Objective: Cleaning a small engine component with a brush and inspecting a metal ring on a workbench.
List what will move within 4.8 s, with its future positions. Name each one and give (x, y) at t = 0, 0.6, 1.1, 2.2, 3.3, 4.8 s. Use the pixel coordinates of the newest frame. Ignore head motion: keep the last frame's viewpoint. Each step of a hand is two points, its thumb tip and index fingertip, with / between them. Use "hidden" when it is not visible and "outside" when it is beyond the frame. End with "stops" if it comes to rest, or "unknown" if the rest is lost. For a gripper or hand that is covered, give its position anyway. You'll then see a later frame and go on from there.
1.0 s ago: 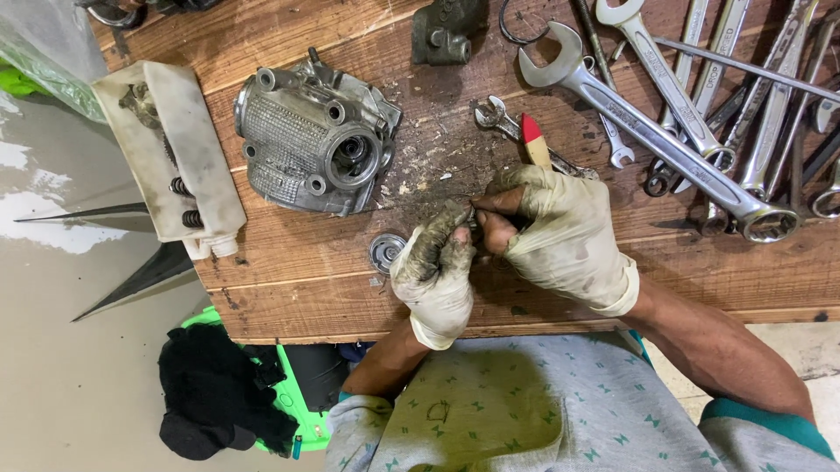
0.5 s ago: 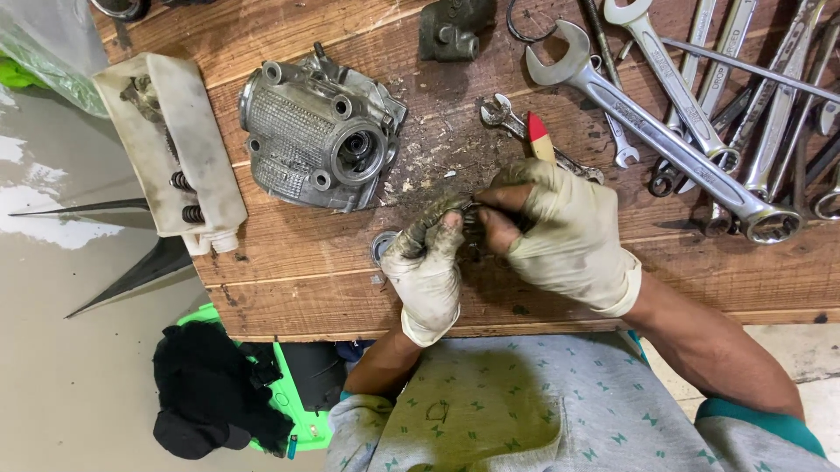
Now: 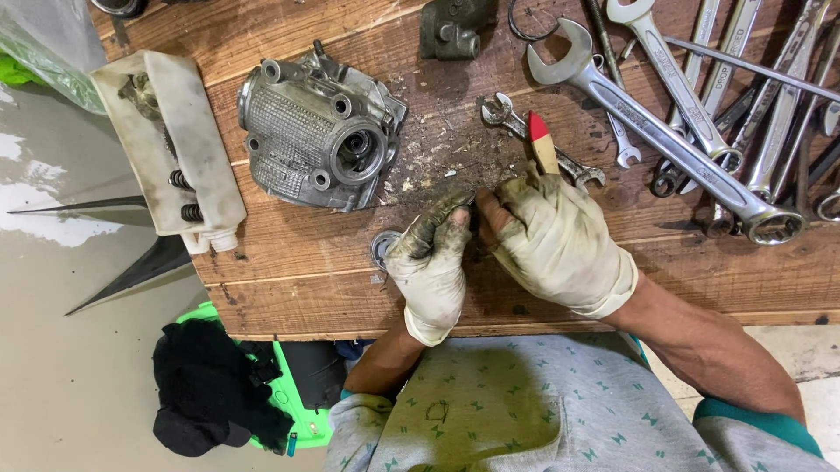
small grimy metal engine component: (471, 226) (476, 222) (463, 211) (459, 233) (460, 234) (472, 253)
thin dark metal ring: hidden hidden (468, 199) (477, 204) (481, 202) (509, 230)
left hand: (474, 206)/(462, 197) (469, 214)/(459, 201) (447, 197)/(430, 189) (474, 228)/(457, 210) (471, 218)/(460, 207) (502, 227)/(487, 226)
right hand: (483, 215)/(480, 194) (524, 204)/(526, 192) (492, 199)/(493, 183) (504, 190)/(515, 175) (504, 238)/(509, 209) (496, 208)/(489, 206)

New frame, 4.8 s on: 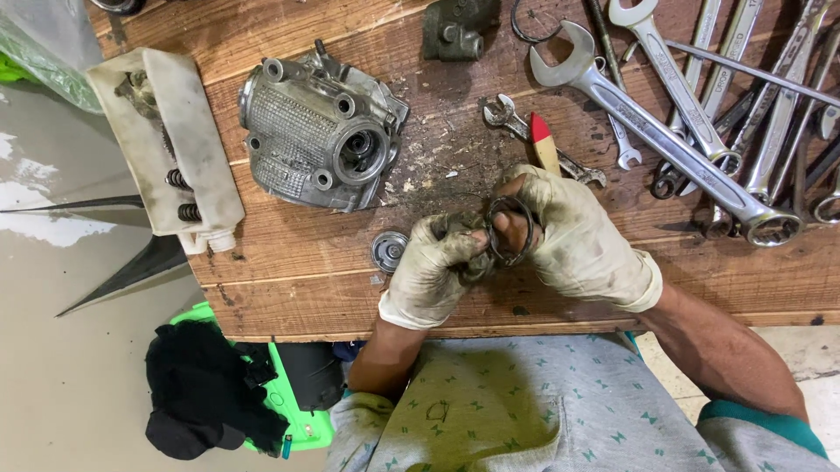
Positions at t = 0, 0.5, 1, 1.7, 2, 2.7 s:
small grimy metal engine component: (472, 254) (475, 263) (469, 256) (458, 241) (459, 241) (466, 250)
thin dark metal ring: (509, 231) (496, 240) (485, 227) (514, 230) stops
left hand: (503, 228)/(488, 227) (487, 240)/(482, 242) (479, 234)/(473, 238) (495, 231)/(481, 240) (498, 230)/(480, 235) (489, 241)/(479, 228)
right hand: (497, 209)/(489, 207) (528, 192)/(530, 184) (498, 223)/(498, 203) (493, 216)/(498, 206) (493, 212)/(491, 203) (497, 218)/(496, 217)

